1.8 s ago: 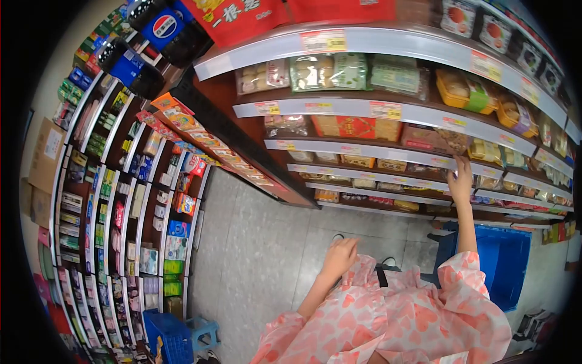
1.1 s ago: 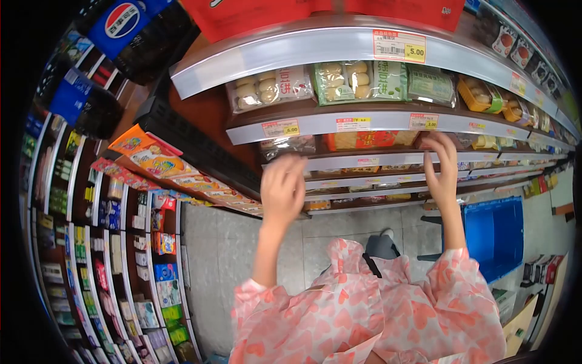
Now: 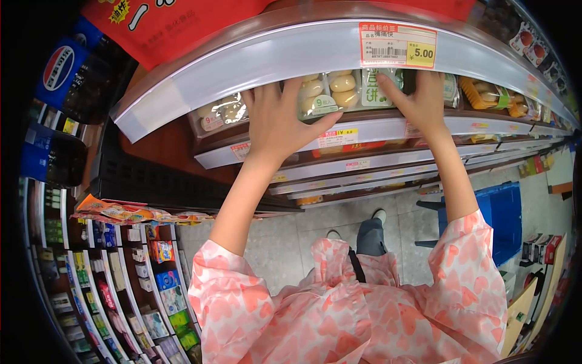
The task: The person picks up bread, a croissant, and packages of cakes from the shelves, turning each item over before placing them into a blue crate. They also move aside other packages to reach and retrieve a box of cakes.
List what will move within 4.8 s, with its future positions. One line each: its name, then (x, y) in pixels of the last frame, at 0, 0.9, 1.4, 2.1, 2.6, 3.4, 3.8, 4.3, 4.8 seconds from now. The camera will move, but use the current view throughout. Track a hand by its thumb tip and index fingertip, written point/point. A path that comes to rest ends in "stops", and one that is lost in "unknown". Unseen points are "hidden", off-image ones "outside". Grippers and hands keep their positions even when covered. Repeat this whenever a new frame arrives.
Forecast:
left hand: (333, 115)/(300, 60) (334, 118)/(309, 65) (334, 118)/(304, 66) (334, 119)/(305, 67) (333, 119)/(304, 69) (333, 118)/(308, 71) (334, 117)/(307, 66) (293, 199)/(276, 181) (302, 229)/(290, 212)
right hand: (381, 77)/(396, 54) (393, 79)/(405, 62) (397, 79)/(406, 64) (388, 72)/(397, 51) (383, 77)/(396, 69) (388, 83)/(398, 71) (385, 79)/(398, 72) (402, 190)/(407, 178) (397, 226)/(398, 216)

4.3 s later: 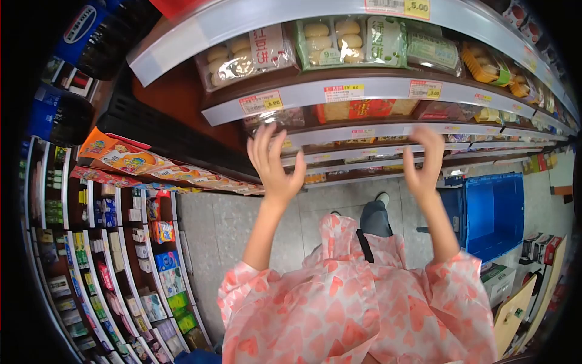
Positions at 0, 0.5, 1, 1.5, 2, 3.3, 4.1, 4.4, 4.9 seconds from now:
left hand: (299, 153)/(283, 131) (306, 193)/(295, 174) (318, 217)/(316, 208) (317, 232)/(314, 231) (316, 222)/(316, 218) (434, 174)/(433, 158) (338, 181)/(334, 164) (318, 178)/(314, 162) (318, 167)/(319, 150)
right hand: (408, 148)/(413, 135) (402, 196)/(404, 185) (395, 209)/(398, 212) (414, 238)/(413, 247) (419, 207)/(419, 215) (523, 149)/(524, 141) (483, 84)/(488, 68) (440, 67)/(444, 35) (432, 65)/(439, 38)

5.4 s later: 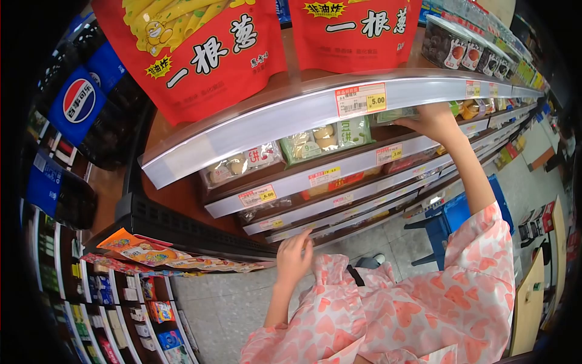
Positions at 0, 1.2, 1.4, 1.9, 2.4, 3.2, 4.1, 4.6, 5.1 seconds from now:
small clear pack of mung bean cakes with pale green label: (397, 114) (375, 207) (385, 208) (430, 198) (479, 190) (450, 225) (437, 229) stops
left hand: (310, 244)/(310, 231) (343, 219)/(344, 193) (366, 218)/(357, 197) (418, 206)/(409, 196) (465, 204)/(454, 190) (454, 218)/(448, 212) (443, 239)/(438, 233) stops
right hand: (401, 121)/(403, 93) (385, 220)/(379, 185) (391, 221)/(389, 188) (438, 215)/(438, 178) (479, 204)/(483, 182) (447, 234)/(453, 228) (433, 238)/(439, 232) stops

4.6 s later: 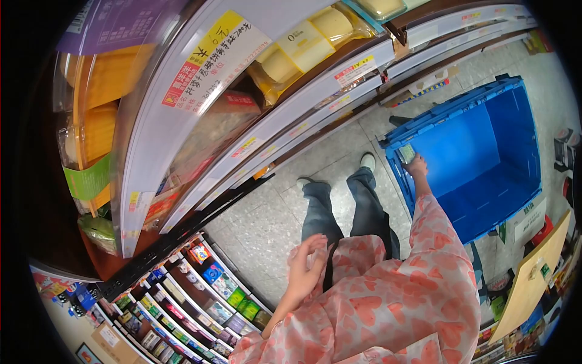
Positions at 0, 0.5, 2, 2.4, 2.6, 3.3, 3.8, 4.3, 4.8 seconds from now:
left hand: (321, 253)/(319, 235) (323, 252)/(321, 237) (326, 253)/(325, 236) (301, 259)/(298, 240) (263, 262)/(258, 244) (241, 233)/(240, 227) (282, 254)/(284, 251) (295, 285)/(297, 283) (292, 291)/(294, 289)
right hand: (400, 166)/(416, 153) (400, 165)/(415, 151) (420, 162)/(427, 152) (422, 165)/(426, 154) (371, 162)/(371, 149) (197, 205)/(195, 203) (206, 243)/(203, 243) (236, 255)/(231, 256) (249, 264)/(246, 263)

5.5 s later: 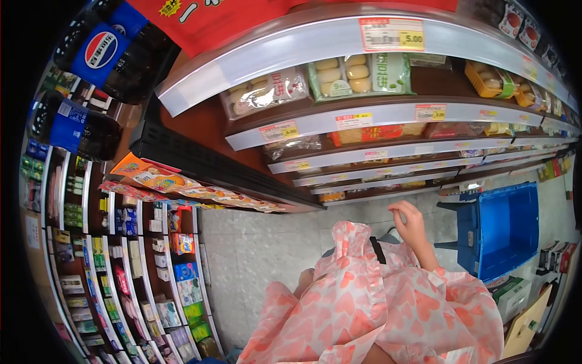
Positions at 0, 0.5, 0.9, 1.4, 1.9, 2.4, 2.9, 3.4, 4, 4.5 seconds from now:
pink-and-white pack of red bean cakes: (266, 92) (266, 92) (266, 92) (270, 93) (269, 93) (270, 94) (266, 95) (263, 96) (254, 103) (251, 116)
left hand: (315, 274)/(316, 274) (303, 198)/(305, 192) (252, 129)/(227, 112) (274, 99)/(221, 80) (278, 107)/(244, 79) (238, 89)/(220, 85) (235, 89)/(219, 85) (232, 91)/(218, 82) (218, 108)/(211, 99) (217, 132)/(205, 121)
right hand: (396, 211)/(392, 209) (387, 214)/(383, 211) (388, 214)/(384, 211) (393, 213)/(390, 211) (392, 213)/(388, 210) (390, 214)/(388, 212) (390, 215)/(387, 213) (390, 216)/(387, 213) (387, 216)/(384, 214) (383, 216)/(381, 213)

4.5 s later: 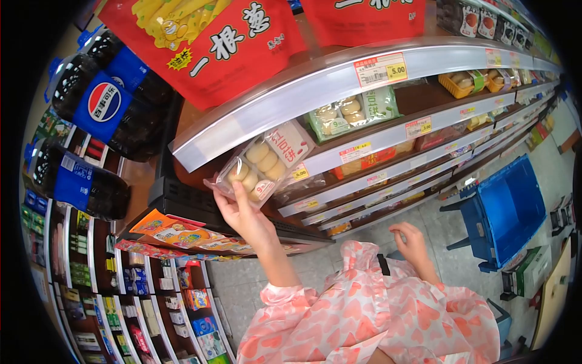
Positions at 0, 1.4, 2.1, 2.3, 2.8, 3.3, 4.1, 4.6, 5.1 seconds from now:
pink-and-white pack of red bean cakes: (263, 164) (388, 215) (496, 173) (521, 164) (514, 205) (492, 227) (492, 228) (522, 198) hidden
left hand: (235, 183)/(218, 174) (358, 223)/(348, 204) (459, 187)/(445, 176) (481, 182)/(469, 171) (493, 186)/(488, 178) (492, 195)/(488, 187) (493, 203)/(491, 195) (486, 193)/(485, 185) (406, 172)/(402, 164)
right hand: (397, 232)/(394, 230) (409, 214)/(407, 200) (489, 186)/(483, 178) (506, 187)/(505, 180) (505, 218)/(509, 221) (486, 239)/(484, 245) (483, 244)/(480, 247) (507, 191)/(505, 188) (479, 148)/(476, 145)

